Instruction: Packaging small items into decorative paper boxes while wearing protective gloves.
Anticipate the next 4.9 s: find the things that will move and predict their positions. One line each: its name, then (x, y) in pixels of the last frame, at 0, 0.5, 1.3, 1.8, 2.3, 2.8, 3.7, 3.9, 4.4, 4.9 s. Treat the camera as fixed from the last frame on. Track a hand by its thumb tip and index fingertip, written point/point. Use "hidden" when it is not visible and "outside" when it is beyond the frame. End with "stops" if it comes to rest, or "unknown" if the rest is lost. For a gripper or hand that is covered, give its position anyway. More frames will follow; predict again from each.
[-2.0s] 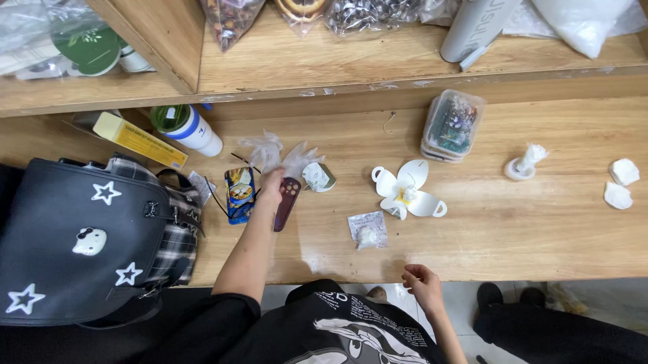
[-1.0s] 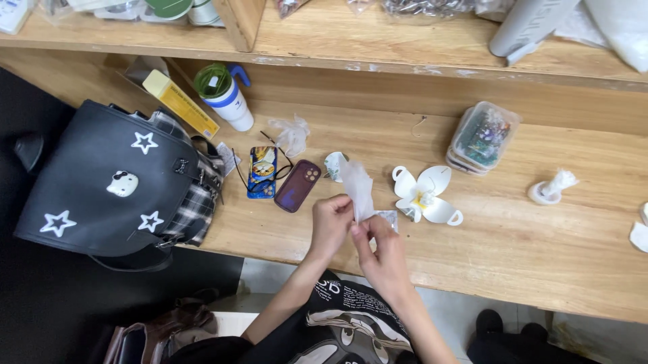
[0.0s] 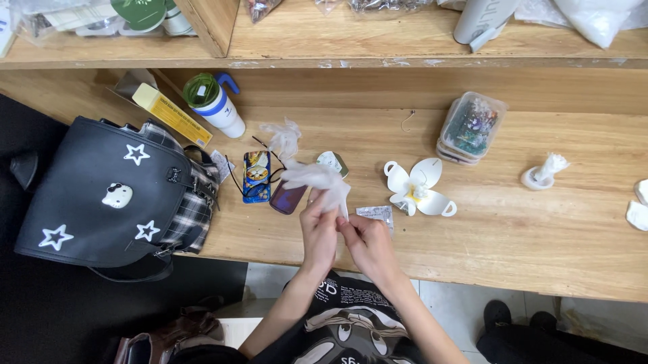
translucent disposable glove: (320, 182) (370, 201) (405, 185) (390, 194) (402, 204) (372, 170) (350, 188) (350, 198) (348, 182) (316, 140)
left hand: (336, 202)/(341, 187) (345, 195)/(358, 193) (390, 177)/(409, 185) (363, 178)/(398, 162) (389, 217)/(416, 205) (362, 168)/(397, 172) (339, 176)/(361, 173) (346, 183)/(369, 187) (336, 163)/(363, 158) (293, 122)/(316, 98)
right hand: (341, 221)/(340, 226) (352, 229)/(352, 238) (370, 219)/(373, 221) (390, 211)/(378, 199) (382, 206)/(377, 195) (432, 182)/(403, 178) (332, 220)/(336, 217) (333, 229)/(336, 228) (338, 231)/(338, 230) (345, 195)/(337, 200)

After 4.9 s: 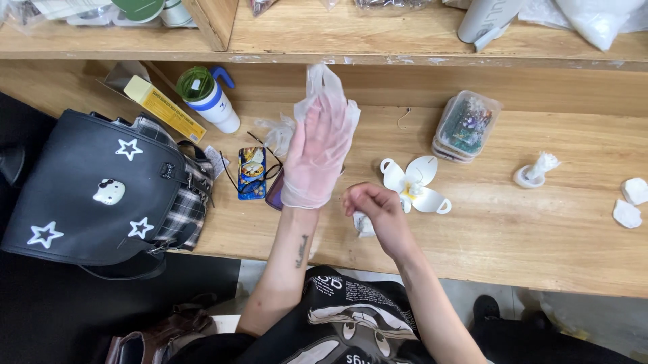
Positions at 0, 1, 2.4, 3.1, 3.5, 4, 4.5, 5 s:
translucent disposable glove: (319, 142) (338, 167) (329, 174) (337, 201) (337, 184) (329, 185) stops
left hand: (296, 123)/(319, 99) (348, 142)/(372, 101) (323, 145)/(330, 123) (324, 165)/(372, 154) (325, 150)/(355, 131) (326, 149)/(342, 136) (315, 140)/(357, 130) (306, 141)/(353, 129)
right hand: (348, 198)/(339, 202) (329, 217)/(349, 202) (326, 226)/(328, 236) (389, 194)/(386, 200) (309, 247)/(319, 221) (311, 235)/(313, 240) (372, 188)/(371, 185) (370, 196)/(379, 193)

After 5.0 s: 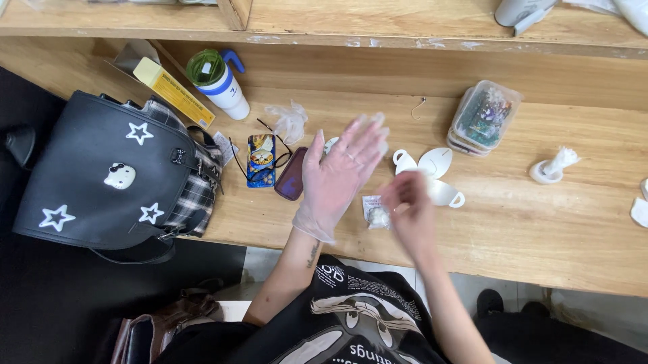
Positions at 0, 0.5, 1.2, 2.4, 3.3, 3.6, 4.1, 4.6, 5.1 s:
translucent disposable glove: (336, 177) (326, 174) (299, 177) (289, 131) (361, 248) (379, 247) (387, 258) (391, 249) (385, 222)
translucent disposable glove: (290, 121) (290, 121) (290, 121) (322, 106) (436, 266) (441, 252) (439, 231) (434, 223) (425, 207)
left hand: (319, 130)/(368, 118) (302, 137)/(329, 116) (315, 145)/(313, 157) (308, 118)/(307, 119) (401, 229)/(383, 233) (410, 222)/(404, 222) (417, 243)/(416, 237) (428, 235)/(433, 220) (423, 213)/(424, 215)
right hand: (383, 188)/(392, 185) (309, 244)/(319, 245) (319, 255)/(317, 248) (384, 260)/(384, 254) (422, 231)/(421, 215) (427, 246)/(409, 233) (430, 231)/(414, 212) (416, 227)/(420, 229) (409, 229)/(407, 225)

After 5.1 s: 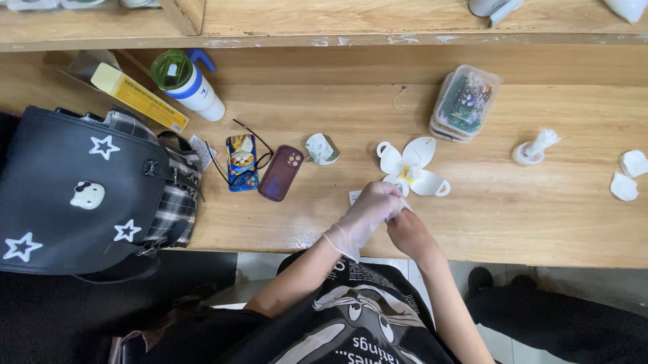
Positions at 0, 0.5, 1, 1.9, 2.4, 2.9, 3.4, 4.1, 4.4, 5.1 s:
translucent disposable glove: (364, 215) (367, 201) (386, 217) (365, 204) (377, 219) (386, 230) (387, 234) (381, 217) (393, 208) (420, 229)
translucent disposable glove: (399, 202) (399, 199) (421, 170) (412, 173) (432, 177) (428, 183) (412, 194) (408, 197) (427, 190) (403, 179)
left hand: (401, 204)/(402, 206) (402, 196)/(397, 194) (432, 205)/(438, 197) (403, 188)/(397, 166) (411, 199)/(403, 188) (419, 210)/(414, 212) (422, 222)/(419, 219) (412, 194)/(417, 181) (422, 193)/(437, 178) (465, 221)/(471, 218)
right hand: (391, 219)/(389, 215) (385, 225)/(384, 222) (421, 191)/(414, 179) (425, 166)/(391, 156) (465, 171)/(436, 148) (456, 169)/(425, 154) (443, 178)/(401, 174) (404, 174)/(377, 177) (389, 182)/(378, 176) (401, 147)/(364, 166)

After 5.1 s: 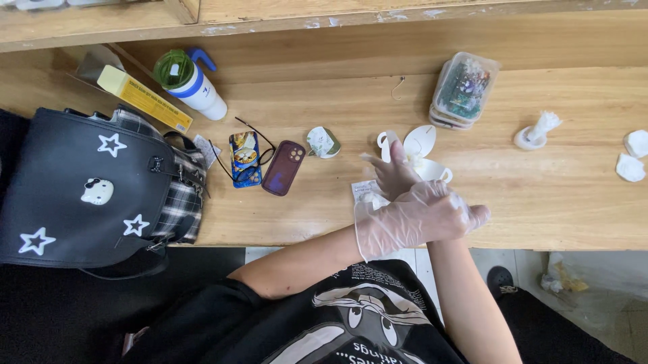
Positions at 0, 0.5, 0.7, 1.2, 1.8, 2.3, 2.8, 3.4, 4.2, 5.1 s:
translucent disposable glove: (415, 220) (419, 234) (419, 239) (381, 219) (389, 203) (399, 219) (388, 225) (379, 211) (392, 219) (386, 186)
translucent disposable glove: (398, 172) (401, 167) (420, 162) (425, 158) (418, 164) (404, 168) (425, 163) (445, 164) (452, 166) (432, 165)
left hand: (460, 211)/(465, 207) (463, 230)/(461, 230) (468, 239)/(464, 238) (427, 196)/(425, 193) (426, 179)/(421, 172) (429, 206)/(434, 200) (428, 209)/(426, 207) (418, 198)/(417, 186) (424, 201)/(418, 198) (415, 162)/(418, 138)
right hand: (396, 141)/(361, 163) (417, 132)/(379, 126) (456, 129)/(419, 106) (469, 140)/(431, 114) (439, 142)/(385, 137) (421, 135)/(375, 143) (471, 139)/(425, 113) (496, 142)/(455, 108) (504, 137)/(457, 97) (459, 132)/(408, 120)

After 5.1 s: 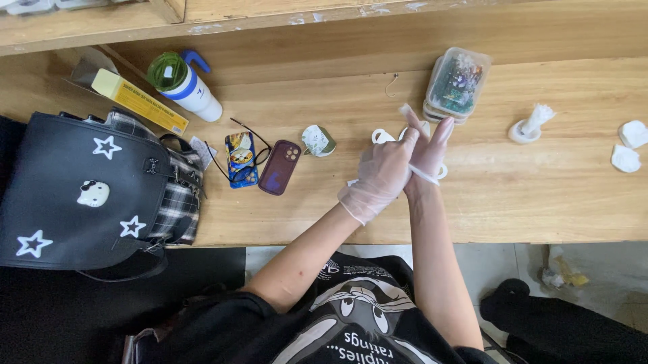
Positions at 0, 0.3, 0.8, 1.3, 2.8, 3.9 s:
translucent disposable glove: (381, 177) (383, 182) (351, 154) (347, 151) (380, 177) (357, 175)
translucent disposable glove: (426, 155) (428, 156) (418, 176) (421, 177) (428, 170) (417, 170)
left hand: (409, 152)/(411, 128) (417, 163)/(418, 159) (398, 142)/(404, 139) (396, 144)/(402, 142) (423, 155)/(419, 150) (398, 141)/(393, 147)
right hand: (453, 121)/(403, 112) (455, 125)/(402, 109) (451, 129)/(388, 124) (450, 129)/(387, 119) (453, 134)/(403, 106) (377, 160)/(403, 106)

